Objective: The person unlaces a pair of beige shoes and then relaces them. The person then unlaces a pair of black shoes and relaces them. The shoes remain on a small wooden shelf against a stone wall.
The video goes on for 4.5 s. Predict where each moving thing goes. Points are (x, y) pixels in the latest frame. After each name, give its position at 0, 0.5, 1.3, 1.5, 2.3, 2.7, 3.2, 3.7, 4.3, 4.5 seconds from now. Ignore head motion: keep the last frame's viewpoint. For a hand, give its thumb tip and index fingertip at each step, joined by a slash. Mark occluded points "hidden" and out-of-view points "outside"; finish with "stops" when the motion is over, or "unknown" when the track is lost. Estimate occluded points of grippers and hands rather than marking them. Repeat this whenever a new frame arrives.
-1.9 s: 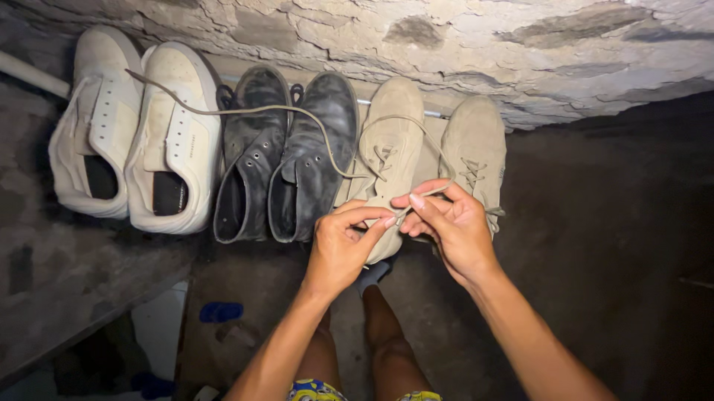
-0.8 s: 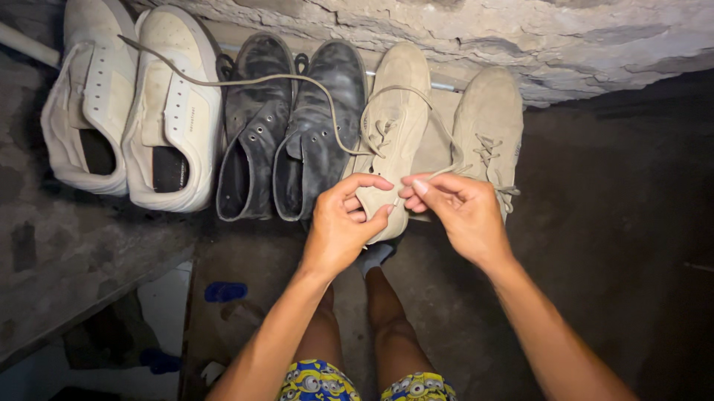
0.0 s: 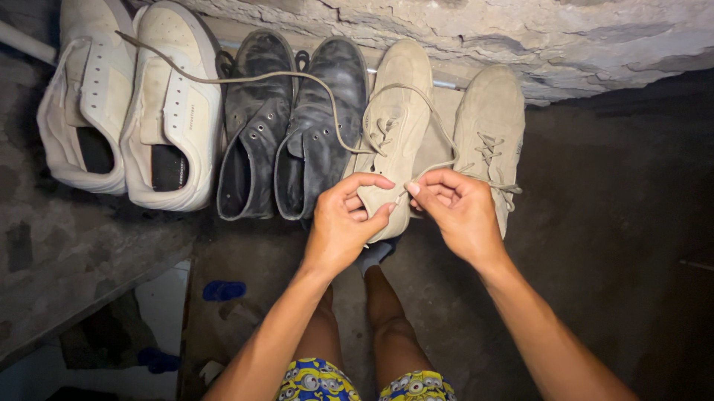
beige suede shoe: (394, 138) (393, 139) (391, 142) (393, 142) (394, 133) (390, 134) (385, 136) (394, 134) (411, 136) (414, 136)
beige shoelace: (378, 143) (379, 144) (383, 141) (389, 140) (386, 137) (382, 137) (377, 136) (394, 134) (415, 132) (419, 130)
left hand: (391, 209)/(390, 184) (391, 208)/(391, 186) (391, 200)/(393, 180) (399, 195)/(402, 175) (398, 199)/(410, 186) (403, 204)/(405, 190) (390, 190)/(386, 162) (408, 189)/(402, 160) (414, 176)/(426, 161) (418, 175)/(428, 166)
right hand: (416, 191)/(415, 188) (404, 196)/(409, 201) (409, 217)/(410, 198) (415, 206)/(422, 192) (413, 223)/(422, 218) (409, 207)/(413, 194) (414, 179)/(411, 165) (420, 169)/(421, 158) (442, 167)/(443, 157) (447, 168)/(448, 158)

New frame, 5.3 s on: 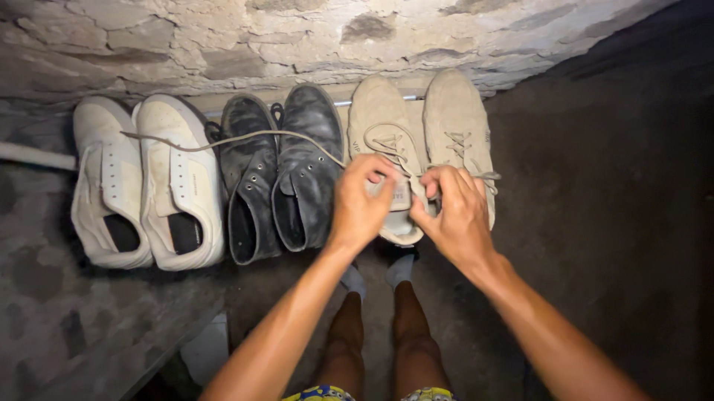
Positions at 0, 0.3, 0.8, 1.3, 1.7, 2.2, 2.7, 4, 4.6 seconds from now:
beige suede shoe: (386, 157) (380, 160) (373, 162) (352, 176) (365, 179) (379, 164) (384, 160) (376, 166) (378, 174)
beige shoelace: (390, 153) (382, 164) (373, 162) (342, 174) (374, 182) (379, 168) (382, 166) (362, 176) (340, 176)
left hand: (394, 174)/(393, 173) (299, 155)/(296, 153) (157, 116)/(143, 117) (323, 175)/(324, 169) (387, 214)/(358, 193) (372, 199)/(366, 191) (367, 198)/(365, 186) (165, 215)/(161, 217) (295, 196)/(292, 190)
right hand: (413, 201)/(423, 181) (411, 196)/(425, 191) (403, 197)/(417, 192) (352, 193)/(348, 155) (453, 115)/(452, 108) (385, 198)/(380, 188) (382, 198)/(378, 189) (392, 202)/(380, 158) (344, 165)/(341, 154)

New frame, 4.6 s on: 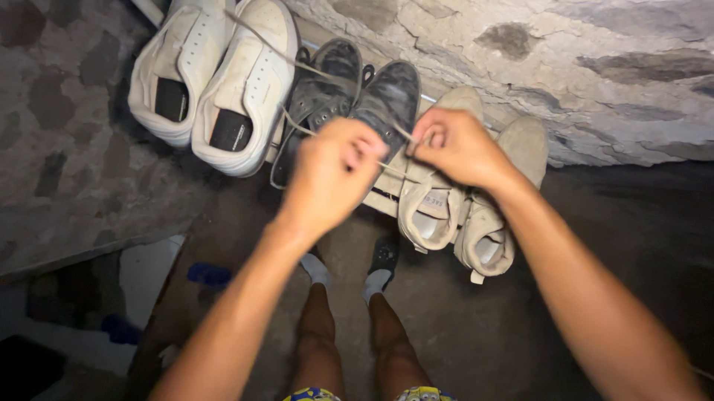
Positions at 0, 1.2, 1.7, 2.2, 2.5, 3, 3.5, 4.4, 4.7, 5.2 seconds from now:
beige shoelace: (413, 156) (454, 177) (443, 169) (433, 182) (426, 177) (425, 180) (426, 180) (421, 188) (422, 191) (423, 171)
left hand: (372, 151)/(375, 143) (430, 197)/(431, 184) (427, 212)/(399, 195) (427, 209)/(400, 191) (425, 218)/(395, 201) (395, 215)/(394, 206) (396, 214)/(395, 206) (397, 208)/(393, 207) (396, 211)/(393, 213) (391, 218)/(389, 219)
right hand: (414, 150)/(414, 140) (523, 144)/(520, 134) (572, 113)/(557, 106) (578, 108)/(575, 107) (416, 159)/(407, 154) (422, 178)/(412, 175) (419, 181)/(408, 181) (411, 190)/(397, 189) (411, 192)/(398, 189) (411, 223)/(406, 209)

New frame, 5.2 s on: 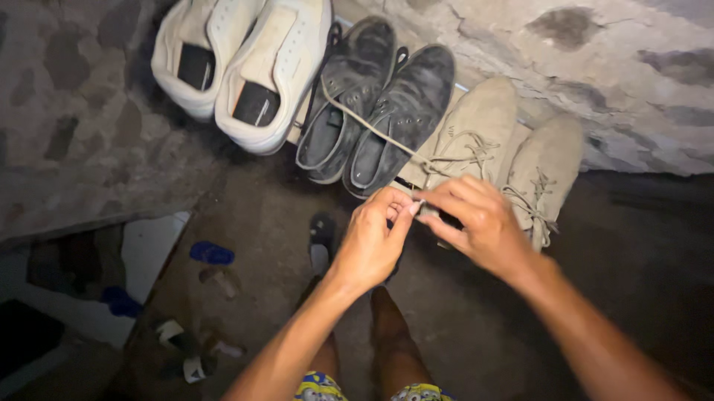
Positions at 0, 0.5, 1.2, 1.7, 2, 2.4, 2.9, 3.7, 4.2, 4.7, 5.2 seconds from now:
beige shoelace: (450, 163) (471, 175) (471, 208) (446, 168) (449, 169) (459, 165) (463, 169) (456, 166) (480, 172) (498, 167) (479, 174)
left hand: (411, 209)/(409, 209) (438, 211)/(434, 200) (440, 228)/(436, 210) (407, 198)/(410, 192) (418, 190)/(419, 184) (441, 170)/(444, 164) (442, 163)/(446, 159) (447, 169)/(450, 162) (477, 191)/(489, 155) (499, 182)/(515, 160) (474, 184)/(481, 174)
right hand: (433, 215)/(428, 201) (592, 160)/(577, 155) (586, 178)/(593, 169) (437, 192)/(437, 187) (452, 172)/(458, 166) (453, 184)/(467, 175) (457, 186)/(469, 179) (458, 180)/(459, 171) (482, 180)/(483, 178) (552, 172)/(555, 168) (482, 207)/(495, 195)

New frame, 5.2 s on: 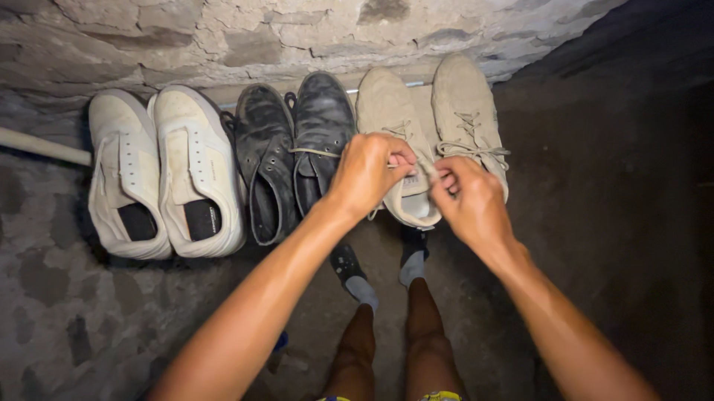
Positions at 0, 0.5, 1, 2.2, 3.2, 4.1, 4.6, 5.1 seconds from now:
beige shoelace: (412, 155) (412, 154) (417, 159) (429, 166) (411, 156) (418, 139) (429, 131) (421, 136)
left hand: (413, 165)/(413, 155) (425, 171)/(423, 163) (419, 173)/(416, 162) (403, 159)/(423, 154) (394, 180)/(403, 150) (410, 89)/(396, 113) (408, 64)/(416, 85) (408, 127)/(432, 121)
right hand: (433, 181)/(437, 163) (439, 174)/(444, 163) (439, 178)/(436, 165) (602, 97)/(604, 91) (466, 173)/(462, 141) (523, 80)/(508, 88) (447, 111)/(443, 100) (444, 151)/(440, 137)

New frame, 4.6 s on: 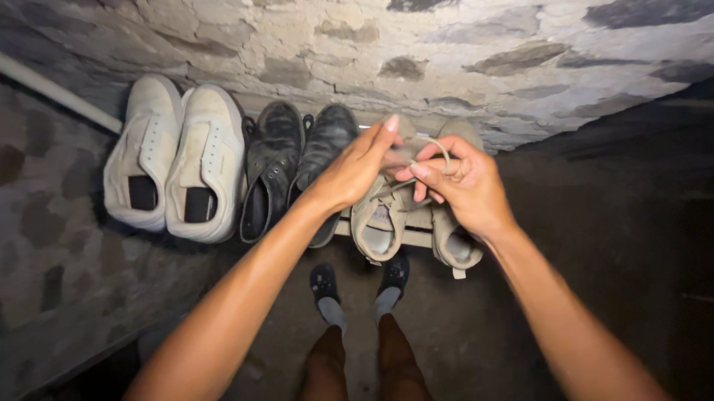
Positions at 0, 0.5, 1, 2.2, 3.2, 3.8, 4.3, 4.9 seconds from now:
beige shoelace: (402, 183) (395, 185) (390, 170) (379, 193) (375, 191) (381, 190) (373, 194) (371, 191)
left hand: (394, 122)/(403, 141) (387, 175)/(412, 175) (366, 162)/(371, 157) (376, 180)/(384, 185) (370, 188)/(367, 179) (372, 188)/(374, 183) (368, 194)/(365, 176) (370, 183)/(386, 179)
right hand: (418, 170)/(418, 159) (409, 204)/(407, 191) (448, 163)/(441, 153) (409, 192)/(398, 189) (379, 194)/(381, 184) (389, 190)/(385, 179) (377, 195)/(376, 186) (373, 195)/(374, 189)

